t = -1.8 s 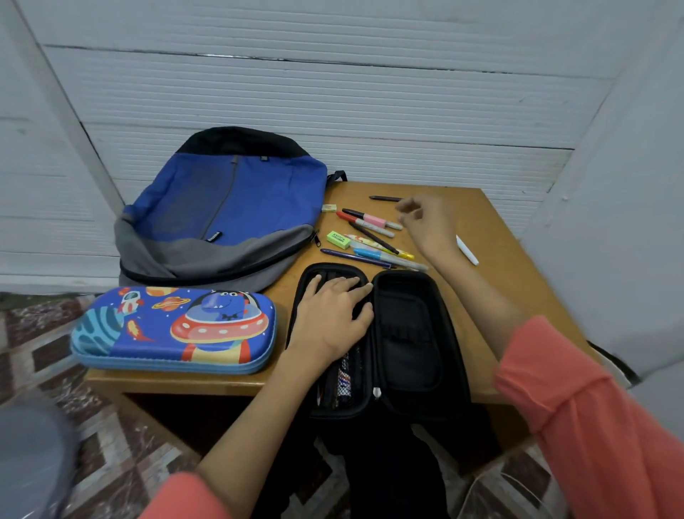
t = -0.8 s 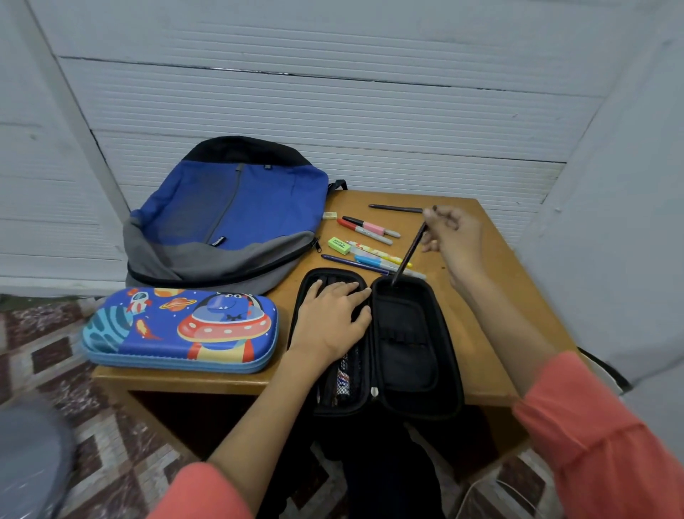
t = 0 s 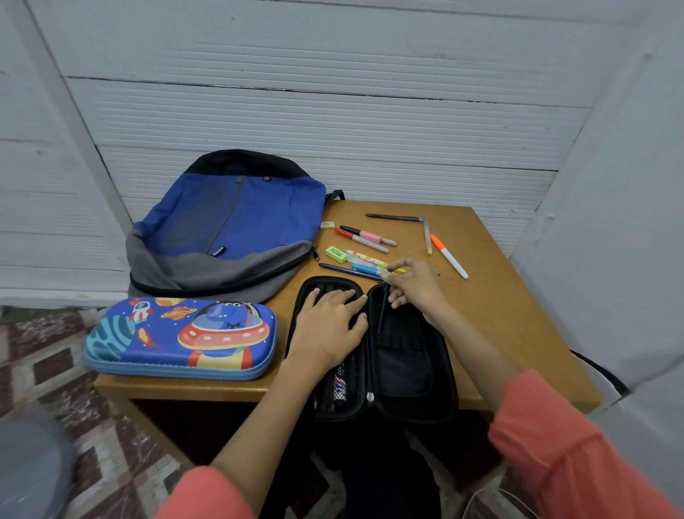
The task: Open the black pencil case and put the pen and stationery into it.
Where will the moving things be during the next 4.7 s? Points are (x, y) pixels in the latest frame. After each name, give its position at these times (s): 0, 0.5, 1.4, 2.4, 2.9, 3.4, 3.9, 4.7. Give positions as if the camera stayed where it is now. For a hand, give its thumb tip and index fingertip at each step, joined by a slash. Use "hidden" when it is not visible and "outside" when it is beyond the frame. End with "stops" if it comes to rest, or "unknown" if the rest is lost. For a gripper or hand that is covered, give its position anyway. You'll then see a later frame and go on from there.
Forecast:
black pencil: (383, 311) (380, 332) (381, 349) (381, 349) (381, 349) (381, 349) hidden hidden
dark blue pen: (351, 272) (351, 272) (350, 271) (393, 301) (388, 345) stops
yellow and white pen: (374, 261) (374, 261) (374, 261) (374, 261) (374, 261) (374, 261) (396, 243) (395, 327)
right hand: (381, 272)/(386, 270) (373, 292)/(378, 284) (381, 277)/(385, 275) (392, 271)/(396, 264) (382, 309)/(388, 302) (410, 259)/(411, 260) (421, 240)/(422, 238) (385, 289)/(393, 287)

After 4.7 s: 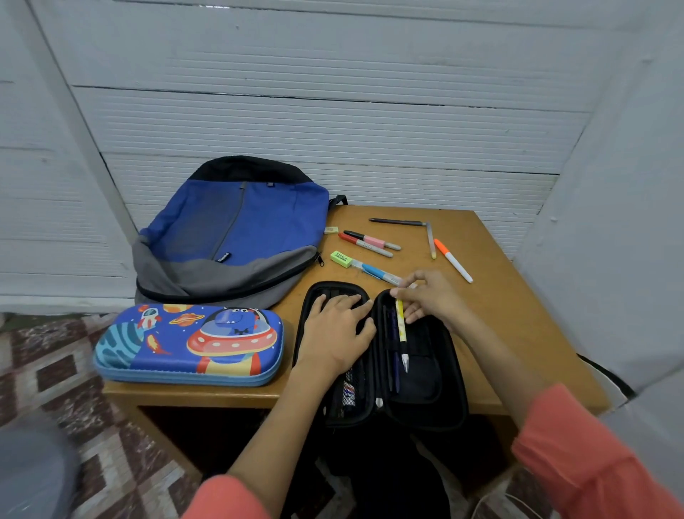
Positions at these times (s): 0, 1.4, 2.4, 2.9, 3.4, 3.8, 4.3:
yellow and white pen: (402, 332) (403, 346) stops
gray pen with yellow end: (431, 240) (431, 240) (435, 268) (441, 287) (428, 277) (416, 296) (412, 313)
right hand: (391, 293)/(399, 292) (389, 306)/(401, 309) (447, 286)/(439, 283) (436, 267)/(440, 266) (422, 273)/(445, 226) (404, 286)/(415, 255) (404, 295)/(407, 278)

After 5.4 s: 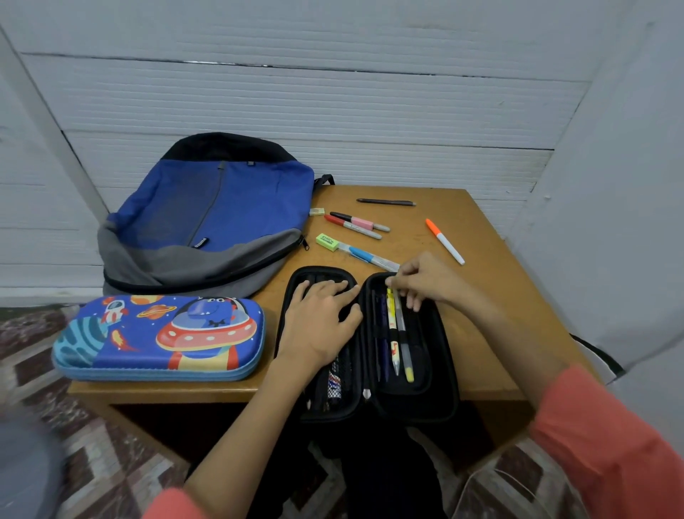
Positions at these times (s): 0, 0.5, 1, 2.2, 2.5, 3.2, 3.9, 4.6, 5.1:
black pen: (386, 201) (386, 201) (379, 202) (420, 289) (415, 303) (413, 315) (410, 326) hidden hidden
left hand: (356, 299)/(359, 278) (357, 301)/(360, 281) (356, 300)/(360, 282) (357, 300)/(360, 279) (355, 300)/(359, 278) (356, 299)/(359, 277) (356, 299)/(359, 278) (346, 275)/(356, 275) (339, 288)/(343, 279)
right hand: (390, 281)/(394, 292) (409, 218)/(403, 197) (392, 224)/(391, 203) (418, 266)/(418, 255) (408, 274)/(411, 253) (396, 279)/(396, 277) (429, 262)/(426, 253) (367, 300)/(365, 289) (361, 301)/(363, 293)

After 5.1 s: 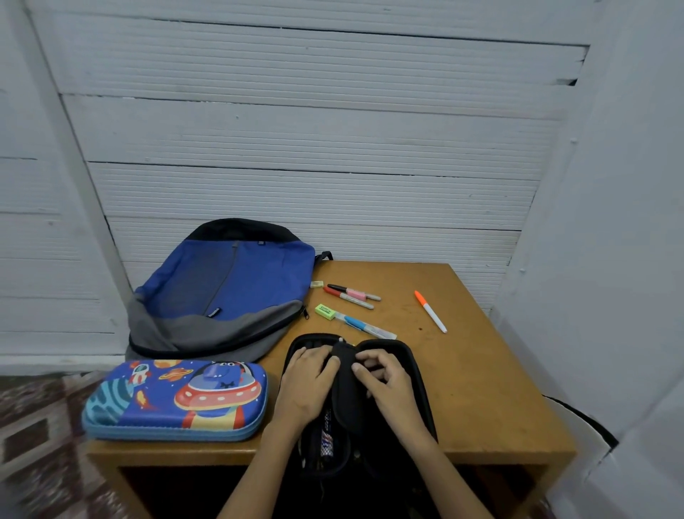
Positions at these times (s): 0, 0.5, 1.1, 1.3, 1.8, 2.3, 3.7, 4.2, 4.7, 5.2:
clear patterned ruler: (363, 326) (363, 326) (364, 325) (367, 325) (381, 316) (389, 389) (372, 413) stops
right hand: (353, 365)/(355, 358) (388, 323)/(385, 321) (392, 335)/(395, 333) (396, 336)/(397, 334) (419, 313)/(417, 308) (409, 413)/(400, 405) (381, 433)/(361, 387) (384, 431)/(360, 387) (393, 342)/(393, 331) (384, 333)/(379, 332)

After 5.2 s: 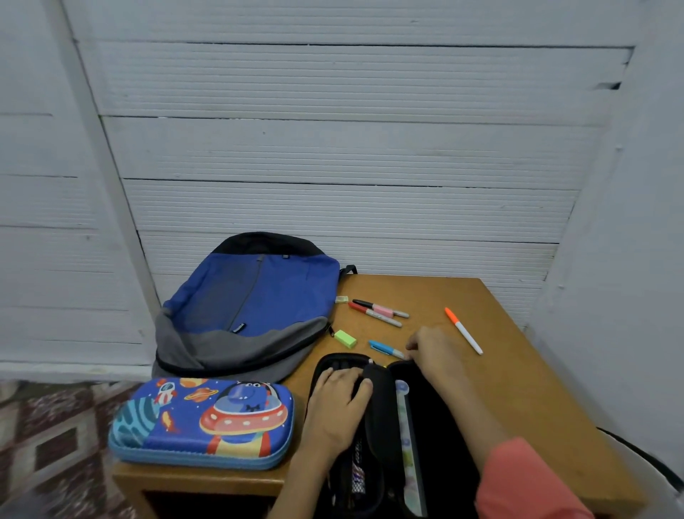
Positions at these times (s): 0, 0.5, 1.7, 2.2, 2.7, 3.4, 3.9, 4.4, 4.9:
blue-capped marker: (391, 351) (396, 333) (412, 446) (407, 443) (406, 442) stops
orange-capped white marker: (463, 331) (463, 331) (463, 331) (463, 331) (463, 331) (464, 331) (474, 346) (481, 360) (484, 380)
right hand: (415, 354)/(409, 353) (418, 336)/(412, 341) (410, 447)/(413, 455) (405, 434)/(411, 449) (407, 426)/(407, 437) (465, 368)/(472, 337) (473, 363)/(469, 353) (478, 362)/(476, 362) (484, 368)/(481, 366)

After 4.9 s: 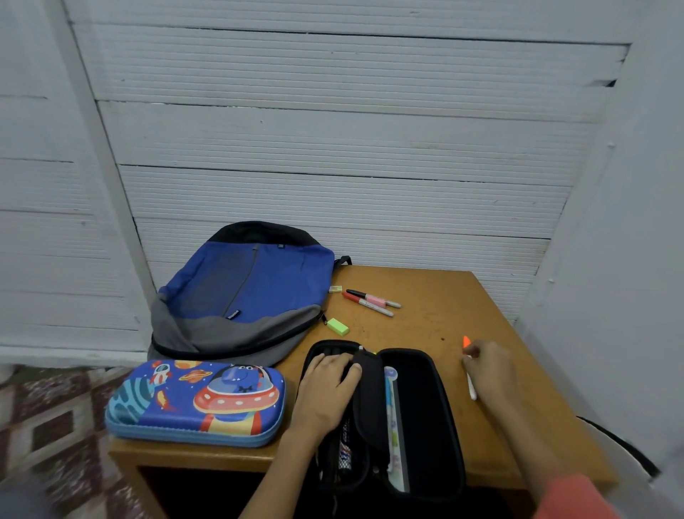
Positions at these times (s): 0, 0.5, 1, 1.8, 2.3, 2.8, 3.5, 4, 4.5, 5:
orange-capped white marker: (470, 368) (426, 380) (400, 427) stops
red-capped marker: (368, 304) (368, 304) (368, 304) (368, 304) (368, 304) (368, 304) (366, 306) (380, 327) (401, 314) (413, 421)
right hand: (471, 357)/(468, 355) (416, 367)/(422, 351) (390, 410)/(395, 392) (396, 404)/(394, 394) (397, 379)/(396, 374) (395, 329)/(394, 328) (389, 330)/(384, 319) (381, 332)/(377, 320) (401, 311)/(403, 289) (411, 415)/(412, 378)

